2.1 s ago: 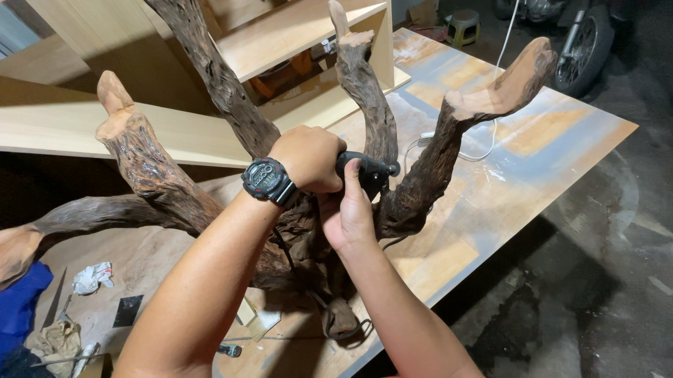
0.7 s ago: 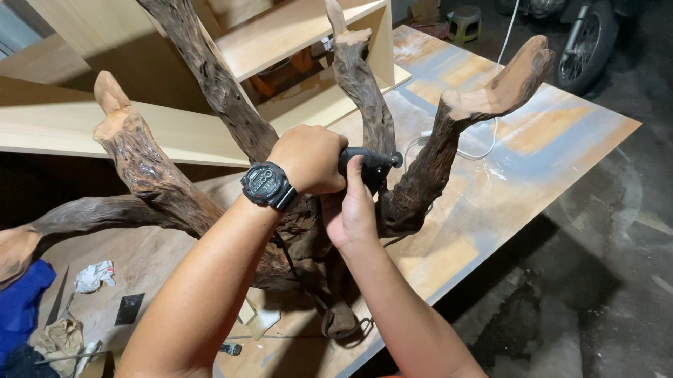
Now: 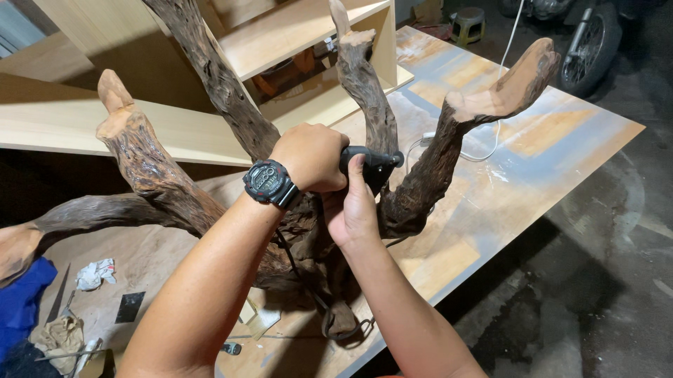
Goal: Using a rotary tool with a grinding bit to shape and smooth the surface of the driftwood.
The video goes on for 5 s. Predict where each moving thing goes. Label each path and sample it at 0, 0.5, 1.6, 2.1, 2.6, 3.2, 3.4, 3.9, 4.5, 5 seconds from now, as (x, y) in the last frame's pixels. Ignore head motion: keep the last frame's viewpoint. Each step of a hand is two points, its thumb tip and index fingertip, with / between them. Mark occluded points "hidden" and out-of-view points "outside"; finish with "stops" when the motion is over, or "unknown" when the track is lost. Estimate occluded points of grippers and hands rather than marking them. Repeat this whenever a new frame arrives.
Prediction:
black corded rotary tool: (360, 159) (361, 155) (357, 155) (358, 164) (356, 171) (355, 176) (355, 179) (356, 178) (358, 169) (357, 170)
left hand: (335, 174)/(344, 155) (338, 174)/(345, 154) (336, 172)/(339, 152) (338, 184)/(341, 162) (336, 190)/(339, 168) (335, 193)/(338, 172) (335, 196)/(337, 176) (339, 195)/(338, 178) (335, 185)/(342, 165) (334, 184)/(340, 169)
right hand: (360, 152)/(336, 154) (361, 152)/(338, 151) (358, 147)/(331, 153) (358, 159)/(336, 168) (357, 163)/(334, 174) (355, 167)/(334, 177) (354, 170)/(333, 180) (357, 173)/(335, 180) (358, 163)/(334, 169) (359, 166)/(332, 168)

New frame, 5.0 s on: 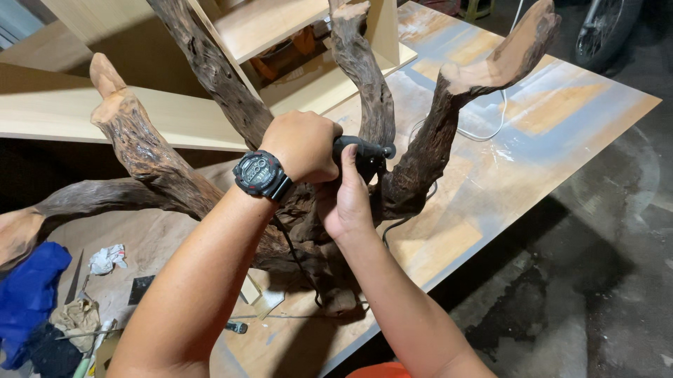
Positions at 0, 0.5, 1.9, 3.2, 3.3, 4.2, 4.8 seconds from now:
black corded rotary tool: (352, 148) (354, 144) (356, 140) (398, 257) (421, 261) (506, 270) (500, 265)
left hand: (328, 162)/(334, 147) (326, 160)/(337, 143) (330, 152)/(338, 139) (382, 314)/(390, 262) (363, 289)/(388, 277) (347, 140)/(343, 136) (371, 149)/(351, 129)
right hand: (353, 144)/(327, 147) (356, 140)/(331, 141) (356, 135)/(331, 135) (402, 254)/(379, 246) (425, 256)/(408, 252) (510, 266)/(487, 262) (503, 263)/(483, 260)

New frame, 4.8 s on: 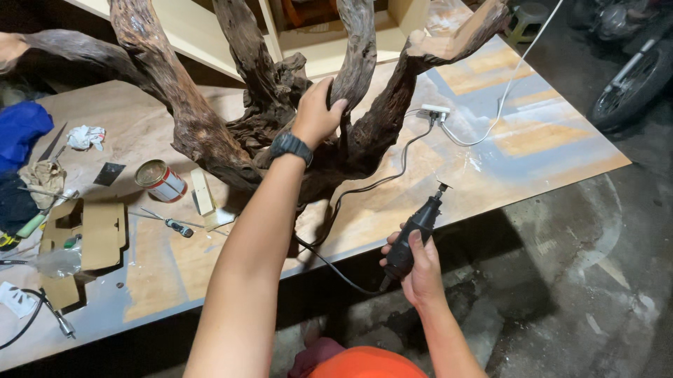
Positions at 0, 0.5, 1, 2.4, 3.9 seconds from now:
black corded rotary tool: (414, 233) (349, 182) (302, 84) (319, 70) (322, 61)
left hand: (346, 101)/(335, 77) (330, 215)/(329, 185) (278, 97)/(288, 66) (291, 58)/(309, 44) (298, 51)/(316, 35)
right hand: (416, 230)/(404, 227) (356, 184)/(335, 176) (309, 74)/(299, 79) (333, 66)/(316, 64) (338, 55)/(320, 58)

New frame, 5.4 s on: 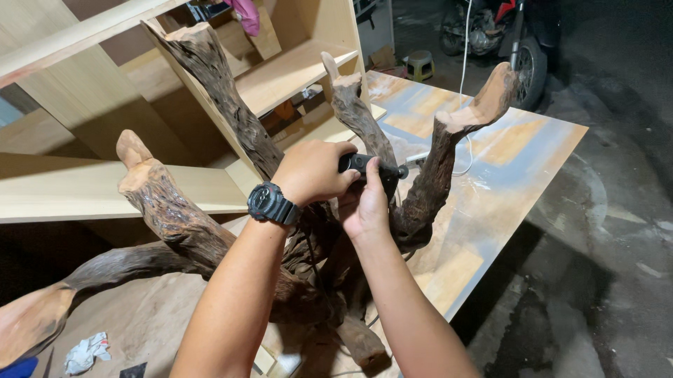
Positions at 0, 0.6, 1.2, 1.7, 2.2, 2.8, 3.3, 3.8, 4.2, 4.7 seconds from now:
black corded rotary tool: (367, 166) (368, 172) (366, 172) (363, 174) (358, 178) (355, 173) stops
left hand: (356, 174)/(356, 150) (356, 180)/(358, 156) (353, 181)/(355, 156) (350, 183)/(350, 160) (341, 190)/(344, 163) (339, 185)/(341, 158) (335, 184)/(338, 159) stops
right hand: (379, 154)/(357, 167) (380, 162)/(356, 174) (378, 163)/(357, 176) (374, 168)/(349, 174) (365, 174)/(342, 176) (364, 167)/(340, 170) (359, 169)/(341, 171) (357, 166)/(339, 168) stops

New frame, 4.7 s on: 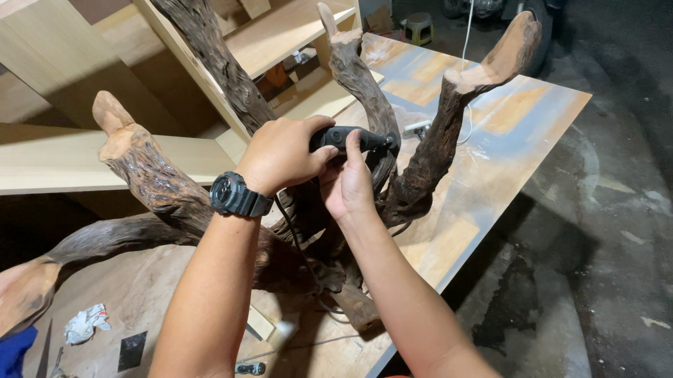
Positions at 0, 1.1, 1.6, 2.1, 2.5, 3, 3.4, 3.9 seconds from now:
black corded rotary tool: (348, 139) (349, 137) (418, 193) (422, 212) (414, 188) (420, 173) stops
left hand: (330, 148)/(332, 121) (337, 156)/(335, 127) (391, 326)/(397, 307) outside (478, 346)/(476, 337) (451, 216)/(416, 204) (450, 203)/(419, 186) (446, 201)/(423, 183)
right hand: (354, 132)/(331, 136) (359, 130)/(337, 134) (427, 176)/(400, 194) (413, 232)/(419, 222) (416, 209)/(418, 184) (429, 192)/(419, 157) stops

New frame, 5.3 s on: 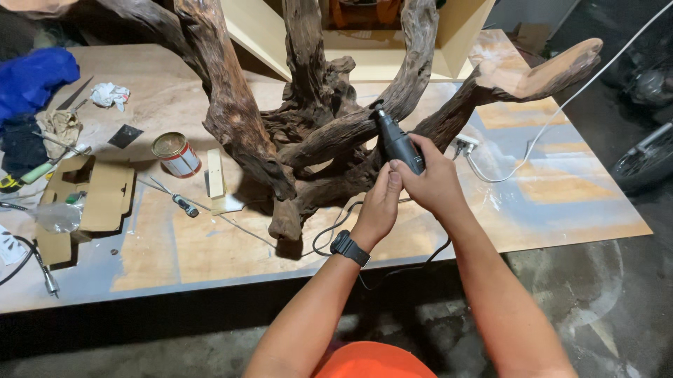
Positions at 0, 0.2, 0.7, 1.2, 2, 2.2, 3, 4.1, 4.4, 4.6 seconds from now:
black corded rotary tool: (397, 144) (399, 144) (397, 146) (395, 148) (388, 153) (384, 155) (368, 156) (361, 167) (345, 169) (339, 172)
left hand: (399, 170)/(393, 156) (396, 169)/(393, 158) (401, 168)/(394, 156) (399, 169)/(393, 155) (390, 175)/(386, 161) (385, 176)/(383, 162) (374, 177)/(374, 165) (369, 190)/(367, 185) (358, 190)/(355, 190) (352, 192)/(350, 195)
right hand: (393, 163)/(406, 136) (393, 162)/(408, 138) (393, 163)/(405, 139) (391, 166)/(403, 142) (385, 172)/(395, 147) (381, 173)/(390, 150) (363, 170)/(376, 152) (351, 182)/(365, 164) (334, 185)/(349, 166) (329, 188)/(344, 169)

